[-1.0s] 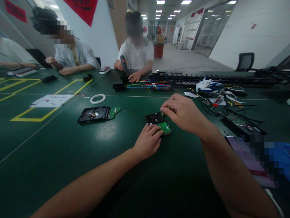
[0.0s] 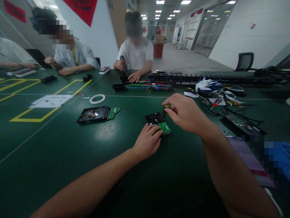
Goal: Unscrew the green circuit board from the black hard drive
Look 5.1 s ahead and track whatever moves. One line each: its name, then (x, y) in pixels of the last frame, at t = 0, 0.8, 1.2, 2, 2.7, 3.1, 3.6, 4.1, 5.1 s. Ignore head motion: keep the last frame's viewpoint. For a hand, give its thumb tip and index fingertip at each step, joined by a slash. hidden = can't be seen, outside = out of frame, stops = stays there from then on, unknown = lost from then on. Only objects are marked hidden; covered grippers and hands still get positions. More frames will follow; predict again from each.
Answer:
yellow and black screwdriver: (165, 110) (164, 110) (167, 109) (166, 110) (166, 111) (167, 110) (165, 109) (167, 110) (178, 98)
right hand: (167, 108)/(163, 107) (166, 107)/(163, 107) (167, 108)/(162, 107) (166, 106)/(164, 109) (168, 106)/(162, 106) (166, 107)/(164, 108) (166, 108)/(163, 108) (166, 111)/(163, 109) (174, 96)/(175, 90)

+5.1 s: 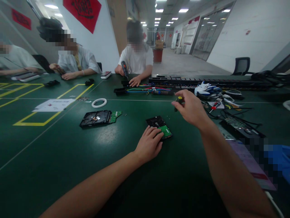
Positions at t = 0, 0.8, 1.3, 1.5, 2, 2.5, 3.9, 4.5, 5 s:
yellow and black screwdriver: (178, 103) hidden hidden hidden hidden hidden hidden hidden (177, 132)
black hard drive with green circuit board: (159, 128) (159, 128) (160, 128) (160, 129) (158, 132) (156, 131) (156, 132) (156, 133) (159, 136)
left hand: (161, 142)/(165, 134) (161, 142)/(164, 126) (161, 147)/(165, 122) (162, 147)/(164, 120) (161, 149)/(160, 125) (163, 147)/(165, 132) (161, 149)/(164, 133) (160, 151)/(165, 135) (161, 154)/(168, 139)
right hand: (174, 101)/(175, 95) (171, 119)/(170, 117) (171, 119)/(169, 119) (170, 119)/(169, 119) (170, 119)/(169, 119) (171, 121)/(171, 122) (172, 125)/(172, 126) (171, 127)/(171, 128) (174, 129)/(173, 130)

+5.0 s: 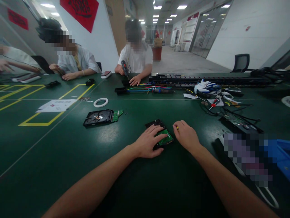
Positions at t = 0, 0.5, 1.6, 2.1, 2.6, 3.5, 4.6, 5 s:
yellow and black screwdriver: (178, 128) (175, 131) (174, 132) (176, 132) (174, 133) (175, 134) (187, 122) (179, 125)
black hard drive with green circuit board: (160, 133) (162, 135) (162, 136) (162, 136) (162, 136) (162, 136) (160, 135) (165, 138)
left hand: (162, 150)/(168, 136) (163, 154)/(171, 141) (163, 153)/(170, 140) (163, 154)/(170, 141) (163, 154)/(170, 140) (163, 154)/(170, 141) (175, 159)/(172, 134) (177, 135)/(176, 122)
right hand: (174, 126)/(174, 127) (171, 130)/(170, 133) (170, 131)/(170, 132) (172, 130)/(170, 130) (170, 132)/(169, 133) (171, 132)/(169, 133) (186, 125)/(186, 116) (175, 125)/(181, 116)

